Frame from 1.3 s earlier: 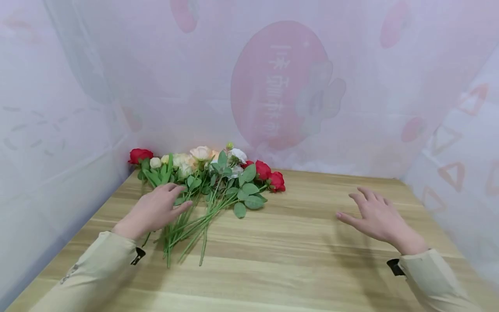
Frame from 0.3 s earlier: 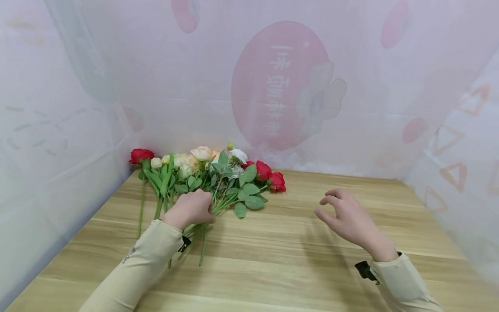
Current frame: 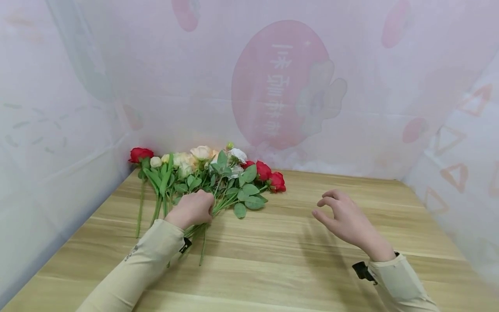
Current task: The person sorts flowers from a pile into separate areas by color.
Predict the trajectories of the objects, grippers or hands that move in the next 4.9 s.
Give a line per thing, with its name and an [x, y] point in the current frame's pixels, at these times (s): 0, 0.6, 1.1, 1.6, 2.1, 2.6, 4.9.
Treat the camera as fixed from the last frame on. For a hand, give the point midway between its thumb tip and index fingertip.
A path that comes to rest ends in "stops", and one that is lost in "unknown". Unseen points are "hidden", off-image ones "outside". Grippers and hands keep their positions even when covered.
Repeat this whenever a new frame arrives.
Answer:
red rose with leafy stem: [262, 171] [261, 169] [266, 134] [263, 114] [282, 120] [306, 124] [383, 178]
left hand: [200, 215] [199, 207] [225, 205] [255, 212] [265, 225] [261, 230] [213, 211]
right hand: [308, 211] [306, 213] [295, 216] [280, 213] [261, 208] [299, 207] [406, 209]

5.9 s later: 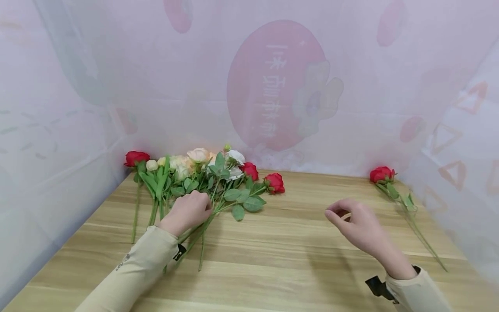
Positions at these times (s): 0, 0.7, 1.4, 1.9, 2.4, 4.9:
red rose with leafy stem: [274, 184] [275, 184] [301, 141] [279, 101] [290, 112] hidden
left hand: [199, 210] [195, 212] [218, 201] [245, 205] [262, 222] [211, 215]
right hand: [318, 212] [314, 217] [306, 224] [282, 216] [262, 202] unknown

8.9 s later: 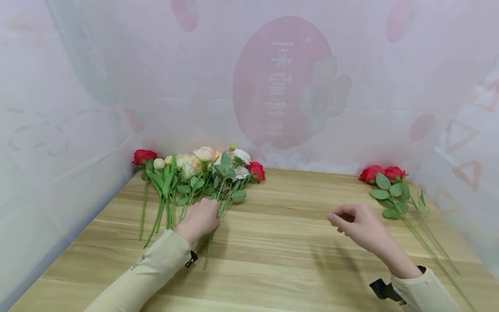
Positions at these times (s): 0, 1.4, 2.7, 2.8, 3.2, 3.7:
red rose with leafy stem: [257, 172] [288, 116] [285, 127] [282, 132] [274, 135] [314, 142]
left hand: [207, 216] [249, 210] [268, 225] [269, 227] [267, 235] [243, 229]
right hand: [320, 217] [305, 221] [263, 210] [264, 211] [278, 221] [326, 223]

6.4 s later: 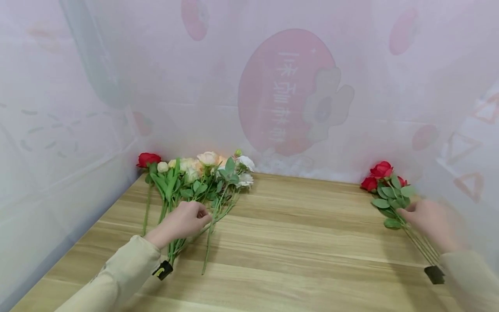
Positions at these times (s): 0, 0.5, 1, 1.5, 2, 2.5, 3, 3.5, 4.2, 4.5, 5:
white flower sprig with green bud: [240, 166] [240, 166] [240, 166] [240, 166] [237, 164] [237, 160] [241, 147] [250, 144] [253, 147] [253, 147] [263, 144]
left hand: [203, 220] [202, 213] [203, 213] [203, 217] [200, 214] [211, 214] [235, 207] [256, 217] [264, 227] [265, 225] [259, 223]

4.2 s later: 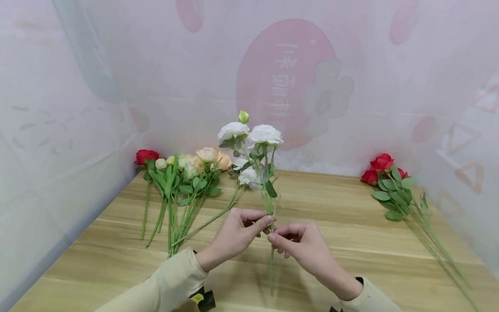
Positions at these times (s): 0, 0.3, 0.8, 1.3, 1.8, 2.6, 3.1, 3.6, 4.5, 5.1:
white flower sprig with green bud: [255, 141] [255, 141] [265, 138] [319, 139] [338, 163] [338, 177] [346, 181] stops
left hand: [267, 222] [268, 220] [261, 219] [220, 211] [214, 214] [218, 218] [215, 219] [210, 212] [207, 210] [204, 214]
right hand: [262, 237] [262, 236] [281, 224] [334, 211] [354, 216] [371, 227] [373, 228] [367, 219] [315, 220] [314, 220]

